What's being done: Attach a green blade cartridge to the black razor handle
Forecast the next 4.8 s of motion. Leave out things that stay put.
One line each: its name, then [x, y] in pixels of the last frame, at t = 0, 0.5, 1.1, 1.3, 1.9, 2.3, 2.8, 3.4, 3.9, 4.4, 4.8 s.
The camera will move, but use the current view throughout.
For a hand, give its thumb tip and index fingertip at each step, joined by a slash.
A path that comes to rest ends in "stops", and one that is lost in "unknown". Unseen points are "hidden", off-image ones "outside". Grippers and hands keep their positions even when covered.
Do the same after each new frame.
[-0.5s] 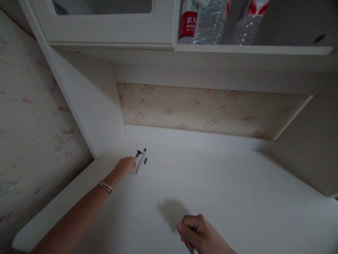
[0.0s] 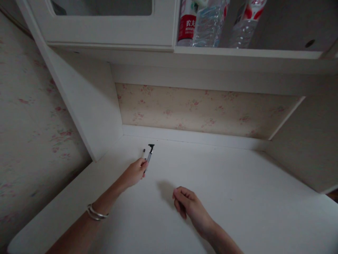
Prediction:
black razor handle: [148, 159] [178, 181] [184, 183] [179, 186] [178, 196] [176, 198] stops
green and black razor head cartridge: [152, 145] [179, 162] [186, 165] [179, 167] [172, 174] [172, 176] stops
left hand: [147, 163]/[146, 167] [178, 184]/[182, 188] [175, 185]/[178, 188] [168, 177]/[175, 176] [167, 177]/[172, 172] [168, 179]/[172, 173] [168, 180]/[172, 173] stops
right hand: [175, 188]/[175, 200] [185, 175]/[174, 178] [185, 178]/[180, 176] [182, 179]/[178, 177] [177, 181]/[174, 196] [176, 182]/[170, 197] [175, 184]/[168, 198] stops

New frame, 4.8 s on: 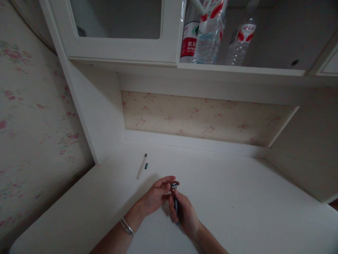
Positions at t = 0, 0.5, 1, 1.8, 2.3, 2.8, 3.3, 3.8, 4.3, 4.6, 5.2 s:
black razor handle: [176, 204] [178, 204] [179, 205] [179, 201] [191, 196] [193, 181] [185, 181] stops
left hand: [170, 185]/[174, 179] [171, 187]/[174, 180] [171, 188]/[175, 181] [168, 181]/[171, 175] [178, 183]/[174, 174] [175, 185]/[170, 174] [175, 188]/[171, 176] [176, 189]/[170, 176] [179, 192]/[171, 178] [180, 193]/[172, 178] [175, 188]/[179, 182]
right hand: [176, 189]/[170, 203] [177, 188]/[173, 204] [178, 189]/[175, 204] [173, 193]/[173, 199] [185, 188]/[185, 193] [190, 182]/[191, 171] [187, 185]/[183, 179] [174, 192]/[174, 182] [178, 191]/[175, 186] [180, 192]/[175, 186] [179, 189]/[177, 184]

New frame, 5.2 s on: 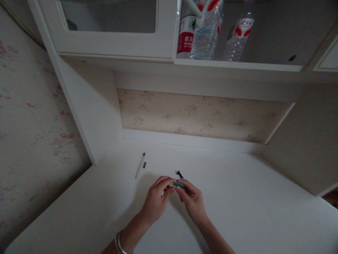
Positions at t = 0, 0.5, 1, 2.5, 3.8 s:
green and black razor head cartridge: [179, 184] [178, 186] [176, 183] [171, 180] [172, 181]
right hand: [178, 187]/[176, 182] [177, 190]/[174, 184] [177, 187]/[176, 181] [181, 185]/[177, 184] [186, 180]/[183, 179]

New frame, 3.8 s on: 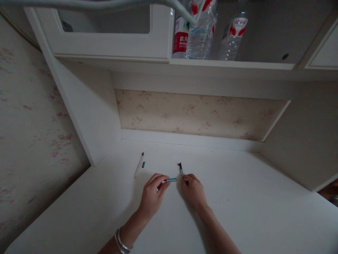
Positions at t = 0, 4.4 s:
green and black razor head cartridge: [170, 180] [154, 170]
white toothbrush: [139, 165] [150, 156]
left hand: [168, 182]/[170, 180] [151, 173]/[153, 169]
right hand: [184, 178]/[181, 178] [149, 171]/[150, 163]

